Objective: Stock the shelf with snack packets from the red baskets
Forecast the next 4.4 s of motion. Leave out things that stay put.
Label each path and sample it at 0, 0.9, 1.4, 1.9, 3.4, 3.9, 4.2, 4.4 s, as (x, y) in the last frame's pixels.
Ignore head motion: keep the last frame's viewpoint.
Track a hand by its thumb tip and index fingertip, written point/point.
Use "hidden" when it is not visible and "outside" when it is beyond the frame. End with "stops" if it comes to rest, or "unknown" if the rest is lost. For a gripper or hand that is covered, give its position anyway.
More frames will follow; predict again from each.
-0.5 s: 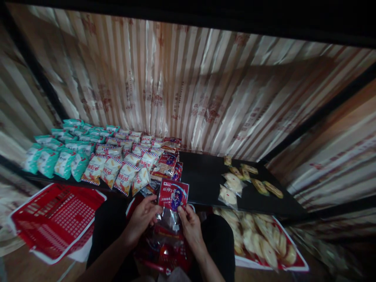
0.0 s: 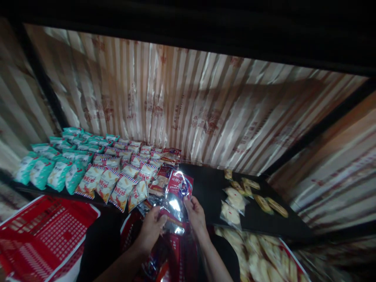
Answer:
red and silver snack packet: (176, 202) (170, 163) (170, 161) (171, 157) stops
red and silver snack packet: hidden hidden hidden hidden hidden hidden (158, 257) (153, 267)
left hand: (170, 214)/(169, 211) (170, 179)/(169, 172) (168, 181)/(168, 172) (167, 179)/(167, 168) unknown
right hand: (185, 198)/(184, 199) (174, 163)/(178, 158) (171, 166)/(174, 160) (165, 163)/(166, 157) unknown

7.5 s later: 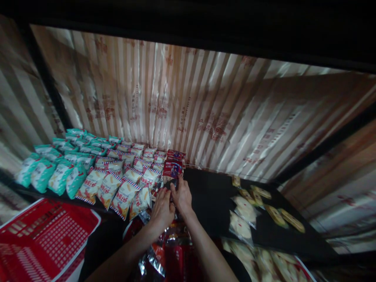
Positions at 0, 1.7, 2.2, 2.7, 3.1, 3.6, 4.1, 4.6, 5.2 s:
red and silver snack packet: hidden hidden hidden outside outside (168, 276) (184, 205) (173, 186) (171, 184)

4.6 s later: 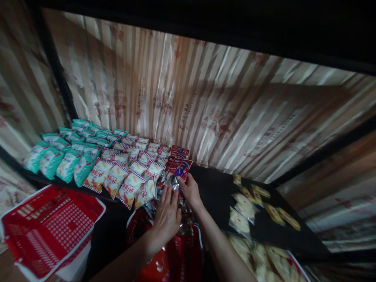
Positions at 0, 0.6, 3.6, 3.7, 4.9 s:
red and silver snack packet: hidden hidden (164, 257) (168, 262) (211, 267)
left hand: (176, 210)/(177, 191) (176, 204)/(176, 188) (160, 267)/(161, 269) (160, 268)/(163, 265) (186, 253)/(195, 241)
right hand: (179, 177)/(180, 176) (178, 176)/(184, 167) (167, 254)/(167, 258) (172, 256)/(171, 257) outside/(222, 281)

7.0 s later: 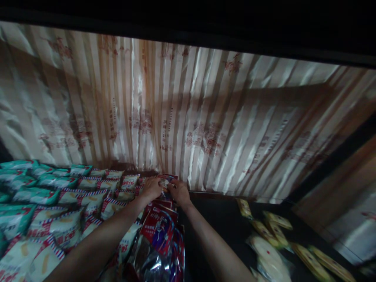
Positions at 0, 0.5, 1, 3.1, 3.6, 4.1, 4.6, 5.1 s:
left hand: (162, 185)/(163, 184) (164, 182)/(166, 180) (175, 202)/(180, 201) unknown
right hand: (171, 184)/(168, 185) (171, 182)/(168, 182) (184, 198)/(178, 196) outside outside unknown

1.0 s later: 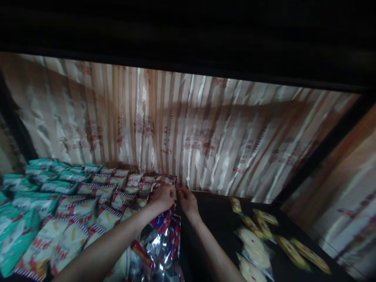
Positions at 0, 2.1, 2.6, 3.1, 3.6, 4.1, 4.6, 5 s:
red and silver snack packet: hidden outside outside outside outside outside (193, 280) (179, 188)
right hand: (180, 192)/(176, 190) outside outside outside outside unknown

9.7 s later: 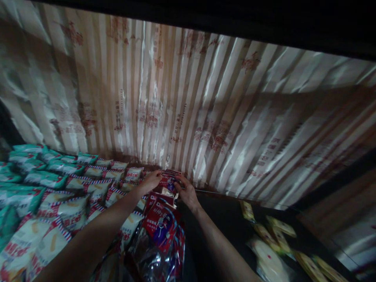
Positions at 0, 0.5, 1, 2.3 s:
red and silver snack packet: (169, 185) (168, 186) (168, 192) (167, 197)
left hand: (162, 176)/(165, 175) (162, 181)/(166, 182) (162, 192)/(168, 192) outside
right hand: (175, 183)/(174, 178) (181, 185)/(180, 179) (191, 204)/(186, 199) outside

